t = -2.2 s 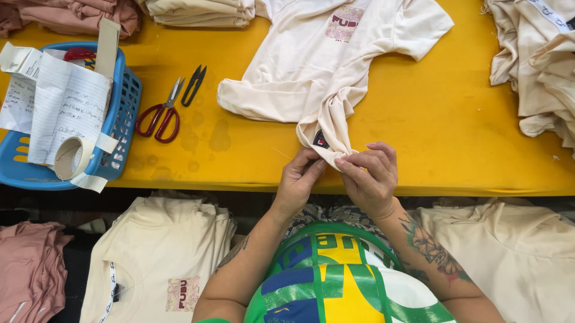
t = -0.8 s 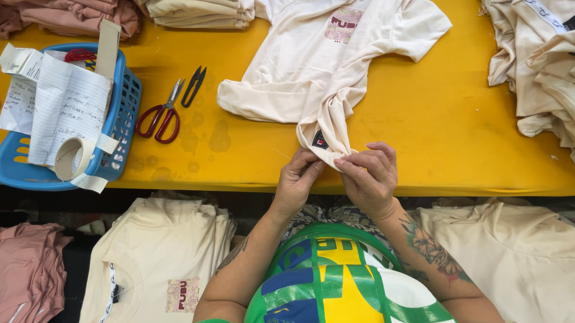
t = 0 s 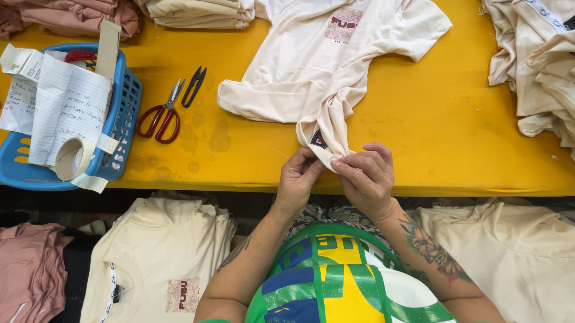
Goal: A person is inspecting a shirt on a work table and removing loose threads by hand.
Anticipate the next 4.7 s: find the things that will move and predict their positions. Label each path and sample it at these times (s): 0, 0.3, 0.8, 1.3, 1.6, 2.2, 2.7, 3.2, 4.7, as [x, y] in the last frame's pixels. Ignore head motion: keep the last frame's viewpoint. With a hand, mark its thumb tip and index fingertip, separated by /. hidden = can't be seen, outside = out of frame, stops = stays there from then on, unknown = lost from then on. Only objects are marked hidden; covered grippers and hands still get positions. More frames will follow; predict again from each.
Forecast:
cream T-shirt with pink logo: [319, 61] [318, 62] [320, 62] [320, 62] [320, 62] [320, 61] [319, 61] [322, 74] [321, 77]
left hand: [327, 160]/[330, 155] [316, 145]/[320, 140] [340, 155]/[341, 153] [325, 120]/[329, 119] [328, 110]/[332, 109] [308, 89]/[313, 89] [308, 91]/[314, 88] [348, 172]/[357, 171] [355, 185]/[357, 181]
right hand: [335, 162]/[330, 163] [341, 159]/[338, 159] [343, 156]/[344, 156] [354, 162]/[351, 164] [361, 160]/[361, 157] [367, 153]/[362, 155] [363, 160]/[361, 160] [367, 182]/[366, 185] [368, 189]/[364, 191]

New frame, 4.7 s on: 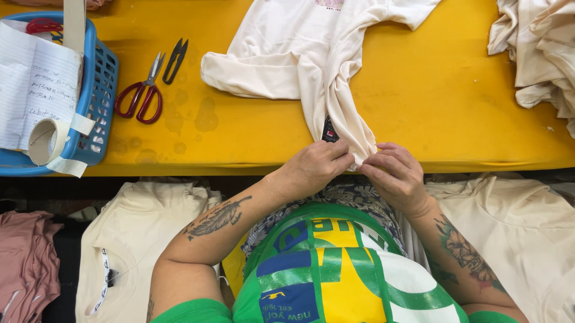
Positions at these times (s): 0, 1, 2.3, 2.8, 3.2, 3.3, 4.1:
left hand: [350, 163]/[351, 159] [354, 158]/[357, 150] [327, 146]/[336, 144] [319, 150]/[330, 147] [317, 154]/[328, 153] [315, 155]/[325, 154] [311, 161]/[322, 160]
right hand: [363, 166]/[358, 169] [361, 149]/[354, 152] [359, 145]/[352, 148] [359, 144]/[352, 144] [361, 144]/[353, 143] stops

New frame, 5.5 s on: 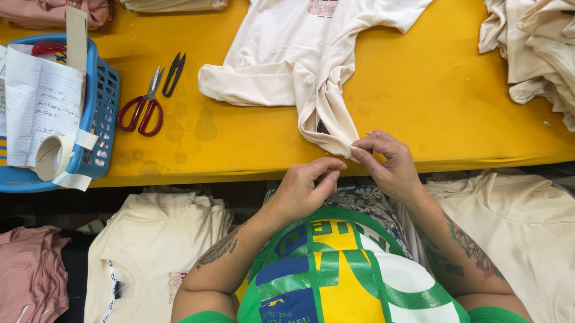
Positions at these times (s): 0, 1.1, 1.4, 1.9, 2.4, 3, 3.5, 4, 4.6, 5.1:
left hand: [335, 174]/[344, 168] [340, 162]/[348, 164] [342, 160]/[349, 164] [342, 158]/[347, 164] [343, 159]/[339, 150] [349, 154]/[352, 148] [334, 131]/[335, 130] [329, 127]/[331, 128] [299, 101]/[306, 98] [285, 95]/[292, 92]
right hand: [354, 149]/[349, 148] [352, 162]/[348, 162] [354, 159]/[354, 160] [354, 157]/[350, 160] [357, 154]/[352, 155] [354, 152]/[353, 152] [342, 155]/[342, 157] [347, 150]/[345, 146] [352, 151]/[350, 151] [359, 144]/[355, 151]

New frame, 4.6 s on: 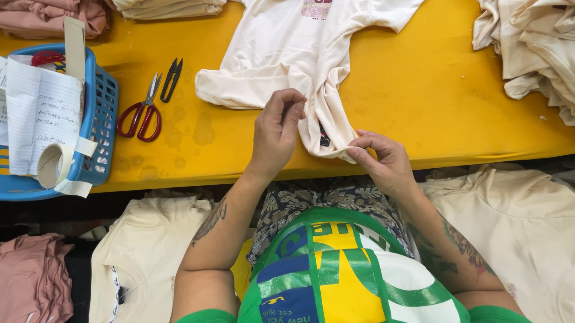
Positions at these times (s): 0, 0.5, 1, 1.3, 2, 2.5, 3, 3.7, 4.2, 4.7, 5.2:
left hand: [296, 102]/[302, 99] [282, 96]/[288, 93] [274, 92]/[281, 90] [310, 103]/[314, 96] [347, 163]/[352, 159] [348, 167]/[350, 161] [347, 166]/[349, 162] [346, 166]/[350, 162] [344, 167]/[345, 166] [344, 164]/[349, 164] [340, 157]/[343, 155]
right hand: [350, 150]/[348, 150] [357, 143]/[354, 150] [361, 141]/[356, 147] [349, 162]/[352, 155] [368, 157]/[369, 165] [365, 158]/[370, 165] [366, 158]/[370, 165] [366, 160]/[370, 165] [363, 164]/[362, 164] [358, 161]/[357, 159] [358, 163]/[358, 160]

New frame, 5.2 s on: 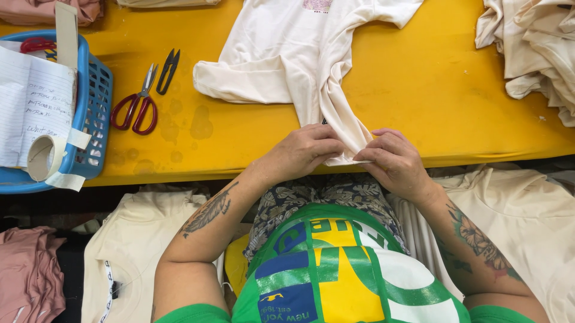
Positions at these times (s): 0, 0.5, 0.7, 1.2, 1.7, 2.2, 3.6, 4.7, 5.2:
left hand: [341, 153]/[344, 151] [339, 143]/[344, 135] [354, 153]/[359, 145] [343, 151]/[347, 146] [326, 132]/[332, 130] [304, 147]/[313, 144] [338, 155]/[343, 150] [344, 153]/[348, 152] [342, 154]/[347, 154]
right hand: [358, 160]/[358, 156] [357, 145]/[355, 147] [353, 146]/[350, 150] [352, 143]/[348, 147] [350, 143]/[346, 146] [357, 141]/[351, 142] [353, 149]/[348, 143] [361, 154]/[353, 158] [362, 155]/[354, 159]

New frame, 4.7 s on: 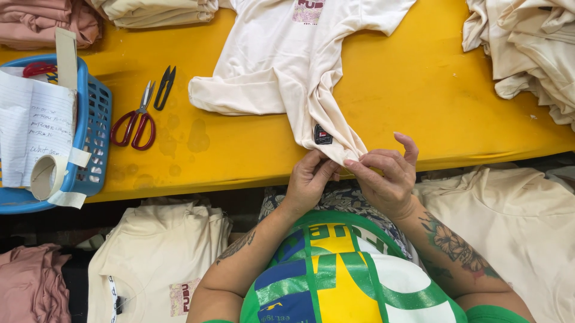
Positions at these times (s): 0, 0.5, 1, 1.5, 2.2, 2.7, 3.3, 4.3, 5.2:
left hand: [337, 160]/[342, 159] [336, 161]/[341, 161] [335, 162]/[340, 162] [340, 164]/[341, 157] [345, 162]/[347, 158] [311, 138]/[317, 139] [315, 154]/[327, 150] [339, 167]/[342, 164] [343, 168]/[338, 172]
right hand: [354, 161]/[346, 165] [354, 162]/[347, 166] [355, 161]/[346, 166] [357, 160]/[352, 164] [360, 164]/[351, 172] [357, 172]/[345, 178] stops

